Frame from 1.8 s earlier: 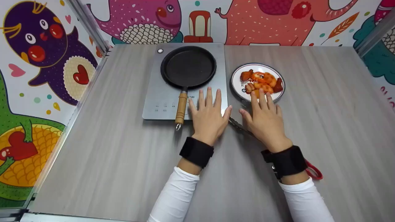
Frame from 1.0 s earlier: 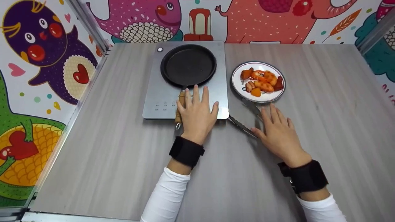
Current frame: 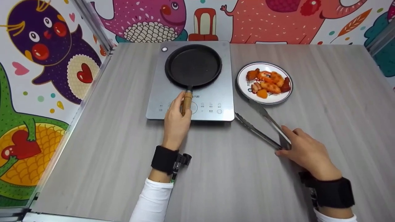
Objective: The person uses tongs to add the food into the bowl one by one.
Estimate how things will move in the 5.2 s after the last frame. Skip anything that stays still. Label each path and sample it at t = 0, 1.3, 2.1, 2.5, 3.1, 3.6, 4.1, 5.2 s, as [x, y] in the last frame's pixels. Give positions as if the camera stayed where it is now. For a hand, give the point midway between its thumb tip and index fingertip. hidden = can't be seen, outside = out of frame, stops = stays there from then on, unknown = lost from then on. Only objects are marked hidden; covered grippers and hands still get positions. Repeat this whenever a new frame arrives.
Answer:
metal tongs with red handles: [273, 132] [273, 122] [278, 104] [275, 91] [269, 82] [268, 79] stops
right hand: [279, 143] [284, 137] [295, 122] [291, 106] [284, 96] [278, 92] stops

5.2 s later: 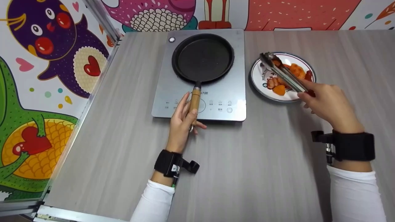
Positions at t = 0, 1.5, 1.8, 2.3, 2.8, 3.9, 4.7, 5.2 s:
metal tongs with red handles: [287, 76] [256, 65] [239, 65] [217, 64] [210, 70] [209, 76] stops
orange chicken drumstick: [274, 62] [244, 47] [227, 49] [206, 50] [198, 56] [195, 62] stops
right hand: [298, 90] [267, 81] [250, 82] [227, 80] [221, 84] [220, 89] [220, 92] [227, 91]

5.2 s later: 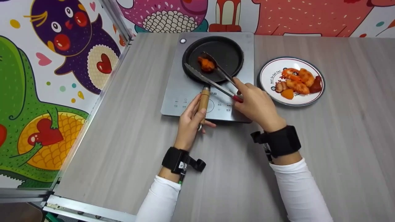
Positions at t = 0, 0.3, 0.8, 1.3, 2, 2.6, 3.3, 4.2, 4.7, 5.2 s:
metal tongs with red handles: [218, 80] [219, 76] [227, 77] [252, 80] [291, 80] [303, 83] [305, 86] [302, 84] [305, 79] [305, 74]
right hand: [235, 92] [236, 90] [245, 93] [270, 97] [306, 96] [315, 100] [316, 101] [314, 101] [314, 96] [313, 94]

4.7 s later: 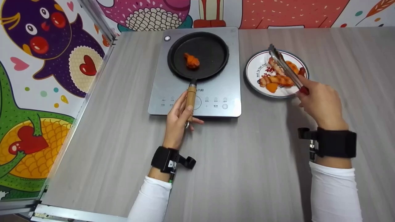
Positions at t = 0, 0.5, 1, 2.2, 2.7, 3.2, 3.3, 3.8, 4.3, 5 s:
metal tongs with red handles: [289, 70] [288, 66] [288, 76] [292, 79] [293, 80] [292, 76] [292, 74] [290, 66] [272, 57] [234, 74]
orange shrimp: [276, 65] [267, 70] [267, 70] [268, 66] [268, 67] [270, 63] [270, 61] [268, 47] [248, 31] [209, 55]
right hand: [298, 87] [297, 85] [299, 93] [302, 96] [303, 96] [304, 92] [304, 92] [300, 84] [280, 77] [247, 90]

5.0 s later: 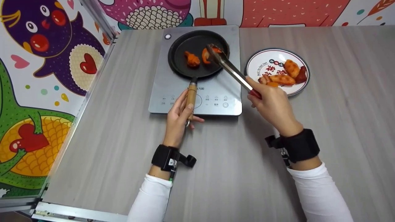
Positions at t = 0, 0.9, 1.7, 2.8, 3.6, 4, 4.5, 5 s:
metal tongs with red handles: [235, 72] [224, 78] [221, 80] [227, 82] [234, 76] [240, 73] [248, 70] [282, 66]
orange shrimp: [210, 53] [201, 61] [201, 64] [205, 66] stops
right hand: [247, 89] [237, 94] [235, 96] [242, 95] [248, 92] [253, 90] [262, 87] [294, 82]

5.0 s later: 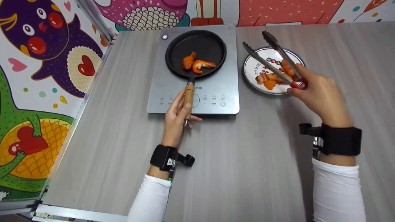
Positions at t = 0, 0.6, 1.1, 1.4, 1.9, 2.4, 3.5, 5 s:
metal tongs with red handles: [279, 64] [295, 72] [298, 76] [297, 76] [297, 74] [296, 69] [285, 59] [235, 61]
orange chicken wing: [288, 67] [288, 67] [287, 66] [284, 67] [282, 64] [278, 56] [267, 42] [215, 45]
right hand: [290, 79] [304, 87] [308, 92] [309, 94] [308, 89] [307, 85] [295, 77] [248, 78]

